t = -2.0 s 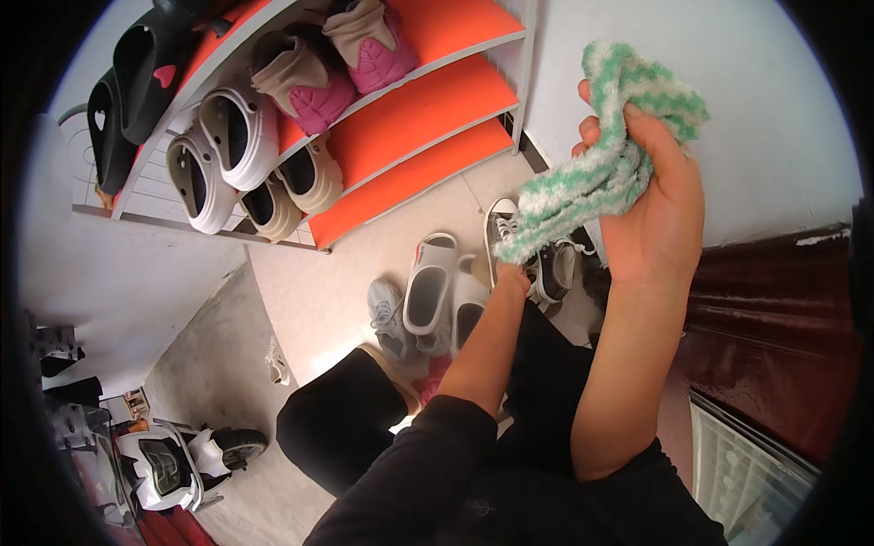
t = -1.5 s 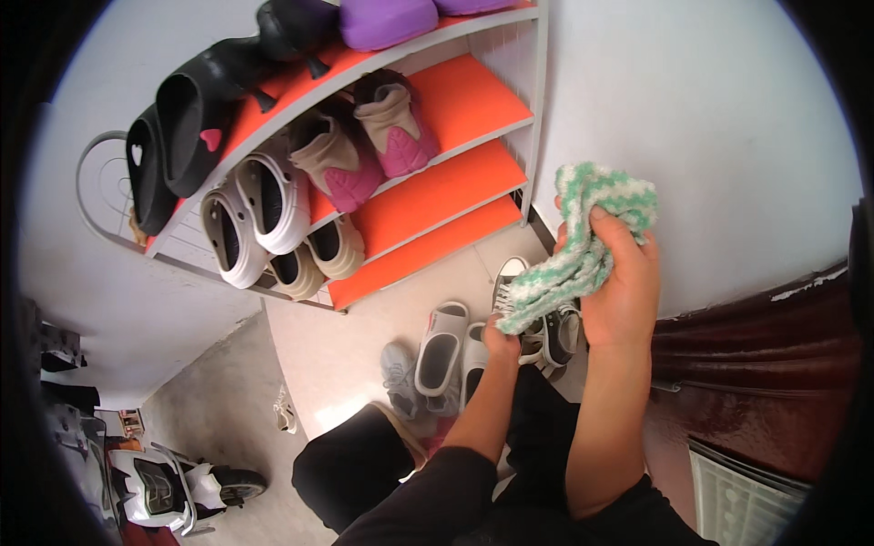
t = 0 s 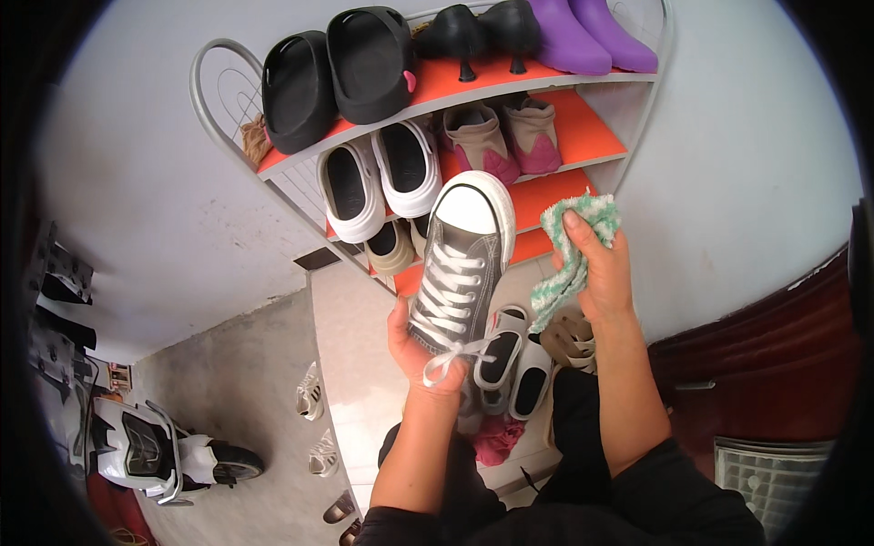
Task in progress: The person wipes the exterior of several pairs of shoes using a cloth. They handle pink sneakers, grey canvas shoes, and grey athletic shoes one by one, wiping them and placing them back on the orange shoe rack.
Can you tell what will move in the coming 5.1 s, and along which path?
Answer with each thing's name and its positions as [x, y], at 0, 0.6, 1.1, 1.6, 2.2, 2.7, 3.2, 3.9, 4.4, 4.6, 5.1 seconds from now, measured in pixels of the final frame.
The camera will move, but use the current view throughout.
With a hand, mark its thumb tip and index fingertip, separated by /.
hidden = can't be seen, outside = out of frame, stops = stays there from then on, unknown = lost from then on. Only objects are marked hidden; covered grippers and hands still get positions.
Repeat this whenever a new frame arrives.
green and white cloth: [571, 246] [563, 261] [552, 264] [562, 260] [581, 256] [569, 258] [578, 254] [538, 258] [559, 254] [592, 237] [590, 242]
grey canvas sneaker: [460, 273] [489, 274] [503, 274] [508, 275] [509, 278] [508, 278] [515, 279] [502, 276] [517, 277] [532, 285] [542, 289]
left hand: [387, 303]/[435, 264] [408, 297]/[440, 268] [414, 302]/[447, 275] [422, 303]/[453, 274] [415, 305]/[450, 275] [415, 303]/[452, 276] [417, 301]/[465, 276] [432, 315]/[464, 277] [445, 327]/[469, 285] [457, 331]/[480, 292] [519, 346]/[502, 307]
right hand: [570, 212]/[565, 215] [553, 230]/[549, 227] [527, 251]/[546, 248] [537, 248]/[550, 239] [568, 226]/[568, 227] [542, 245]/[551, 242] [551, 239]/[557, 234] [525, 264]/[536, 238] [542, 251]/[567, 234] [577, 217]/[599, 215] [578, 216]/[585, 213]

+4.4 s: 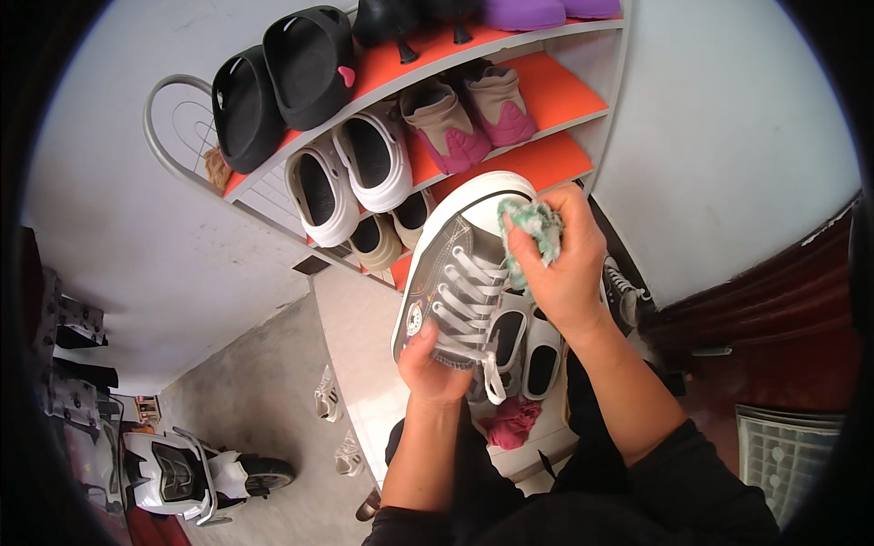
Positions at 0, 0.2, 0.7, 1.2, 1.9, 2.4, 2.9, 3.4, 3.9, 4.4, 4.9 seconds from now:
green and white cloth: [533, 232] [569, 208] [568, 214] [470, 309] [423, 407] [432, 387] [498, 287] [546, 235] [539, 236] [551, 220] [493, 267]
grey canvas sneaker: [462, 273] [472, 283] [453, 299] [438, 335] [461, 300] [445, 305] [448, 315] [457, 281] [462, 261] [470, 260] [455, 255]
left hand: [419, 325]/[444, 276] [433, 328]/[459, 282] [503, 337]/[485, 295] [512, 335]/[503, 318] [512, 332]/[511, 316] [490, 332]/[488, 318] [504, 312]/[500, 299] [430, 283]/[455, 260] [393, 289]/[434, 252] [398, 282]/[457, 249] [395, 286]/[442, 253]
right hand: [514, 231]/[537, 210] [549, 188]/[574, 182] [549, 187]/[558, 182] [477, 309]/[461, 286] [432, 390]/[411, 379] [440, 377]/[424, 367] [481, 292]/[477, 263] [525, 219]/[536, 202] [519, 228]/[530, 204] [532, 204]/[550, 191] [489, 275]/[486, 244]

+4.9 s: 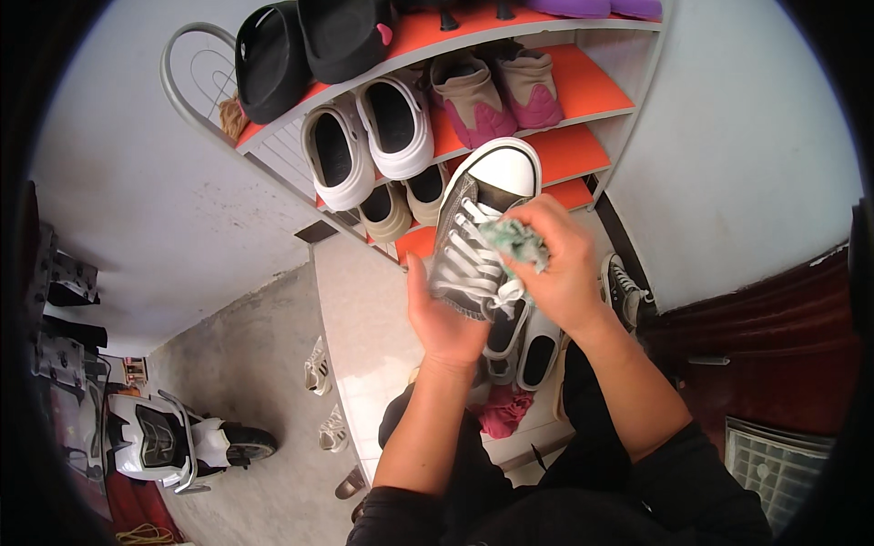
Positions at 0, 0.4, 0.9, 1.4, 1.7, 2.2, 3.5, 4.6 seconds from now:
green and white cloth: [515, 243] [533, 237] [496, 288] [511, 283] [559, 258] [671, 212] [703, 202] [677, 185]
grey canvas sneaker: [481, 225] [454, 226] [431, 228] [440, 227] [504, 233] [604, 151] [584, 76] [584, 76]
light grey athletic shoe: hidden hidden [475, 363] [475, 363] [475, 363] [475, 363] [475, 363] [459, 334]
left hand: [410, 254]/[461, 225] [385, 253]/[438, 216] [373, 264]/[411, 227] [374, 262]/[419, 226] [440, 247]/[483, 232] [592, 136]/[595, 144] [560, 237]/[561, 218] [468, 361]/[466, 360]
right hand: [509, 252]/[511, 219] [530, 248]/[530, 223] [474, 289]/[474, 267] [481, 270]/[493, 243] [546, 208]/[548, 214] [693, 156]/[677, 158] [743, 174]/[720, 160] [709, 169]/[696, 149]

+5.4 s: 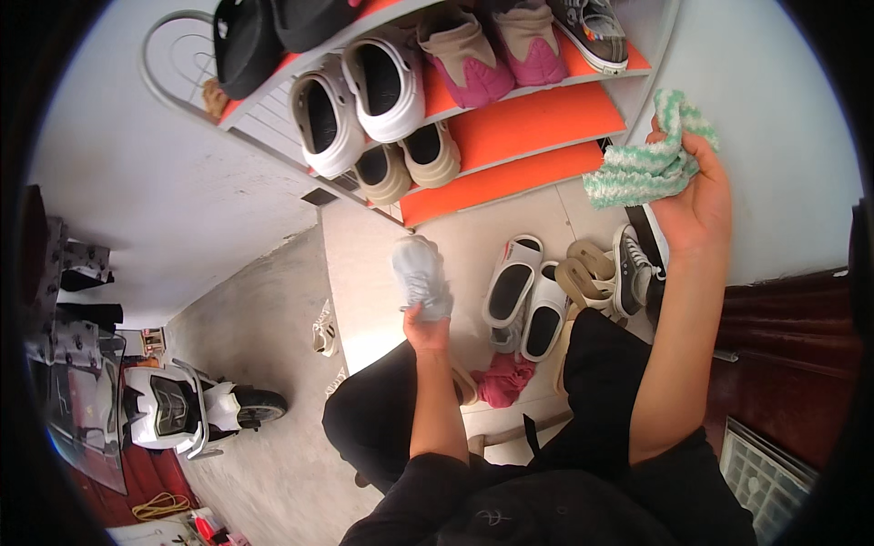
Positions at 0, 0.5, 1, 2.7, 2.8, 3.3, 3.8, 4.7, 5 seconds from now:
green and white cloth: [653, 161] [688, 174] [610, 175] [581, 172] [572, 175] [565, 192] [604, 167] [585, 167] [467, 242]
light grey athletic shoe: [421, 277] [357, 178] [443, 177] [428, 238] [433, 236] [456, 245] [472, 234] [477, 202] [473, 187]
left hand: [415, 306]/[419, 281] [249, 258]/[321, 170] [361, 216]/[432, 171] [514, 234]/[514, 208] [519, 237]/[515, 211] [527, 249]/[509, 216] [528, 253]/[515, 214] [404, 213]/[475, 183] [408, 212]/[471, 186]
right hand: [683, 130]/[667, 113] [704, 127]/[679, 107] [616, 121]/[602, 115] [560, 137]/[574, 125] [546, 147]/[561, 132] [531, 173]/[553, 153] [589, 131]/[596, 128] [558, 148]/[580, 138] [464, 247]/[473, 220]

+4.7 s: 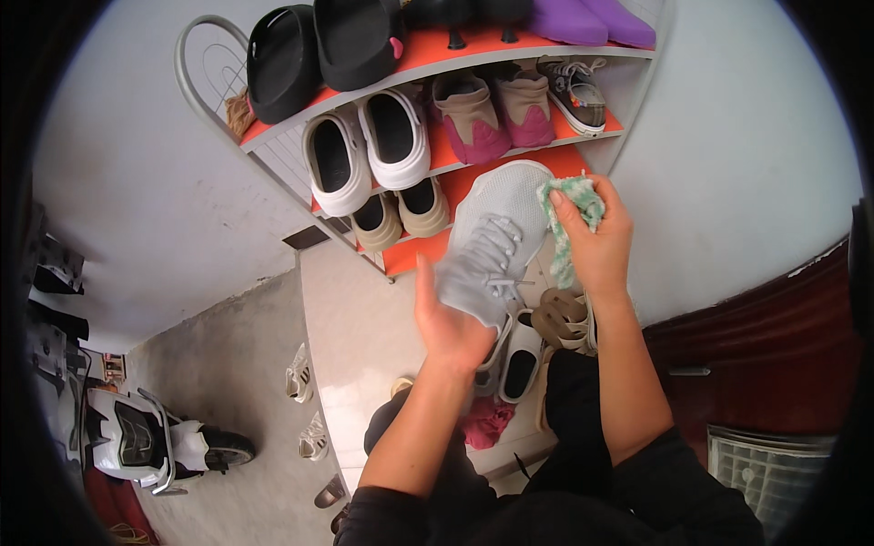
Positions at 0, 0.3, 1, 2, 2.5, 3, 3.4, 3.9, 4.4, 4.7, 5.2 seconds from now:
green and white cloth: [571, 216] [474, 280] [542, 251] [554, 229] [550, 225] [511, 270] [517, 293] [505, 279] [568, 250] [604, 217] [643, 202]
light grey athletic shoe: [492, 243] [486, 231] [479, 240] [499, 261] [505, 270] [464, 265] [447, 266] [428, 268] [486, 272] [497, 215] [488, 188]
left hand: [417, 254]/[478, 230] [418, 254]/[474, 233] [404, 243]/[458, 224] [474, 258]/[486, 250] [478, 262]/[496, 257] [428, 250]/[458, 237] [415, 257]/[447, 236] [384, 263]/[411, 235] [478, 269]/[490, 265] [487, 205]/[493, 205] [479, 166]/[474, 160]
right hand: [550, 201]/[567, 192] [471, 285]/[480, 261] [525, 217]/[535, 215] [538, 219]/[554, 208] [535, 213]/[551, 203] [498, 273]/[509, 253] [500, 288]/[508, 270] [490, 289]/[503, 263] [559, 234]/[570, 215] [603, 199]/[608, 193] [644, 183]/[649, 179]

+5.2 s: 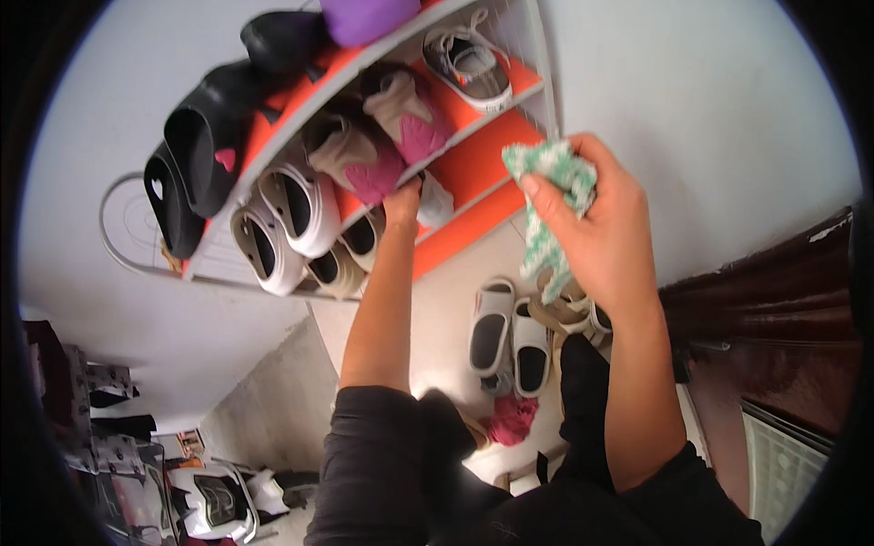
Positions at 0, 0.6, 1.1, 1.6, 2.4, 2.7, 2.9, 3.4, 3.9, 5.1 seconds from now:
green and white cloth: [550, 198] [544, 245] [513, 232] [505, 232] [485, 241] [476, 246] [461, 259] [412, 275] [434, 256] [456, 248]
light grey athletic shoe: [497, 382] [497, 382] [497, 382] [497, 382] [484, 340] [407, 325] [346, 309] [329, 314] [334, 324] [336, 335]
white slide sandal with red logo: [490, 328] [490, 328] [495, 327] [534, 329] stops
left hand: [424, 173]/[421, 166] [478, 378]/[481, 376] [483, 353]/[474, 356] [533, 365]/[536, 366] [466, 351]/[479, 338] [377, 352]/[401, 318] [311, 351]/[339, 297] [311, 330]/[345, 283] [312, 334]/[358, 286] [345, 346]/[376, 298]
right hand: [540, 174]/[559, 157] [521, 189]/[520, 165] [485, 207]/[490, 190] [479, 205]/[487, 191] [462, 233]/[476, 212] [455, 232]/[469, 209] [431, 241]/[444, 223] [392, 279]/[394, 241] [410, 236]/[432, 222] [419, 237]/[444, 220]

